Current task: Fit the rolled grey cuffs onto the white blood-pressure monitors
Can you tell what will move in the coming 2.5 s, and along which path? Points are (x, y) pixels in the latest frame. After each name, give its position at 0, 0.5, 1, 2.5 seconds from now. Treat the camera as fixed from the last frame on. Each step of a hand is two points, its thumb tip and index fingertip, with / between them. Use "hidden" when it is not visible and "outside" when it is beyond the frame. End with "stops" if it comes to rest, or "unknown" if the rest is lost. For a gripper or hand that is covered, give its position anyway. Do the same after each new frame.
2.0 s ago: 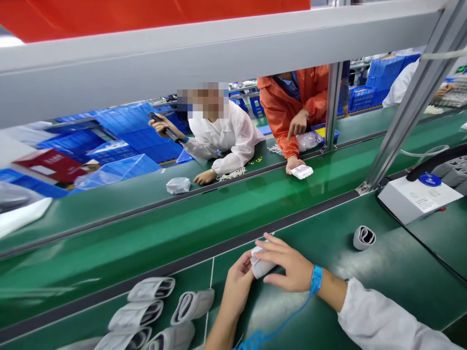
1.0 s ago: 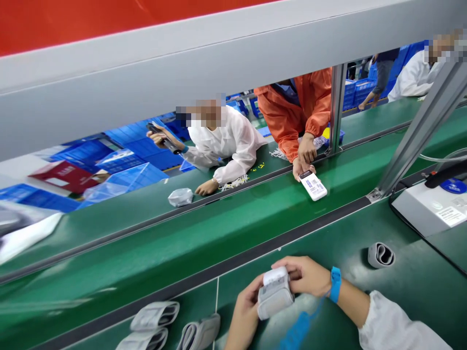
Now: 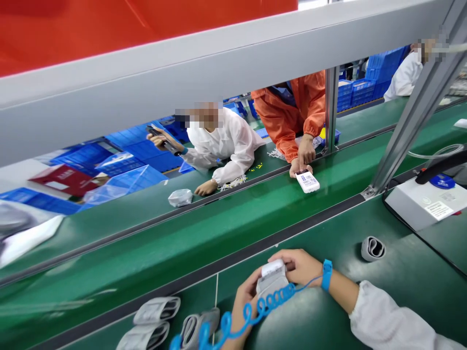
white monitor with grey cuff attached: (273, 281) (248, 269) (243, 223) (243, 207)
left hand: (272, 285)/(272, 268) (251, 268)/(243, 251) (244, 263)/(231, 250) (257, 260)/(257, 249)
right hand: (276, 283)/(267, 265) (269, 274)/(265, 257) (248, 214)/(245, 211) (289, 258)/(280, 253)

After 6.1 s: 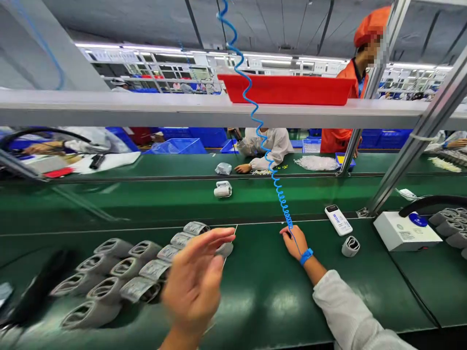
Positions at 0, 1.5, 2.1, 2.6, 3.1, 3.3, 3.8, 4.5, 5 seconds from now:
white power bank with blue lettering: (338, 220) (338, 220) (336, 219) (336, 216) (339, 219) (302, 233) (274, 234) (273, 236) (273, 237)
rolled grey cuff: (350, 247) (343, 249) (336, 249) stops
left hand: (219, 254)/(216, 237) (241, 279)/(246, 272) (237, 280)/(242, 273) (234, 282)/(235, 276) (241, 275)/(242, 274) (262, 249)/(270, 238) (271, 223)/(276, 221) (268, 221)/(274, 217) (269, 220)/(276, 217)
right hand: (285, 233)/(280, 234) (336, 252)/(343, 237) (332, 227)/(340, 213) (329, 226)/(341, 207) (327, 230)/(349, 210) (294, 247)/(315, 220) (283, 249)/(285, 228) (283, 246)/(285, 228) (284, 251)/(284, 227)

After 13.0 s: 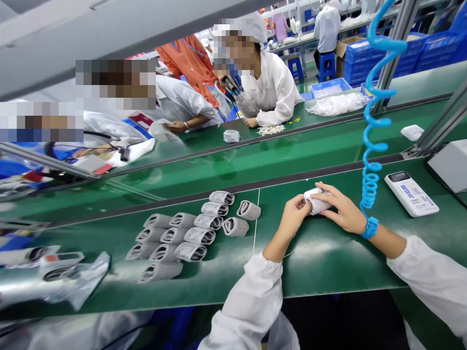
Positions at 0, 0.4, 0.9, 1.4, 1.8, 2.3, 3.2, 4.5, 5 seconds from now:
rolled grey cuff: (319, 202) (317, 204) (313, 209) (321, 213) (323, 214) (325, 212) (305, 139) (284, 140) (284, 140)
white blood-pressure monitor: (311, 196) (313, 195) (315, 198) (319, 202) (320, 203) (320, 203) (305, 130) (282, 132) (282, 132)
white blood-pressure monitor: (412, 132) (412, 132) (412, 132) (412, 132) (412, 132) (412, 132) (412, 132) (264, 186) (267, 190)
left hand: (315, 201)/(315, 199) (315, 204)/(315, 198) (316, 208)/(317, 201) (322, 211)/(322, 205) (321, 211)/(321, 205) (322, 212)/(321, 206) (290, 187)/(296, 180) (290, 191)/(287, 175) (296, 179)/(291, 170)
right hand: (320, 210)/(310, 197) (327, 196)/(316, 184) (323, 203)/(313, 194) (322, 212)/(311, 201) (322, 211)/(312, 201) (322, 212)/(314, 201) (308, 131)/(306, 128) (290, 189)/(290, 177) (248, 216)/(236, 196)

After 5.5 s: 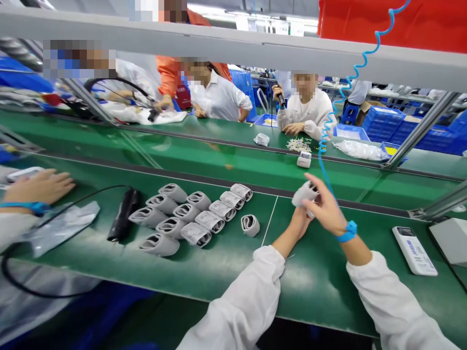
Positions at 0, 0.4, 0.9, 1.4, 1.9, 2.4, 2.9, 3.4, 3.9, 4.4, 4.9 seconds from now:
rolled grey cuff: (305, 194) (328, 210) (324, 213) (323, 214) (322, 214) (323, 211) (320, 215) (315, 218) (312, 225) (312, 224) (308, 205)
right hand: (301, 203)/(301, 178) (332, 213)/(323, 203) (325, 216)/(320, 206) (324, 217)/(320, 206) (320, 218)/(319, 209) (322, 218)/(321, 204) (320, 223)/(315, 207) (326, 207)/(317, 204) (316, 225)/(309, 210) (315, 221)/(310, 209) (316, 201)/(311, 201)

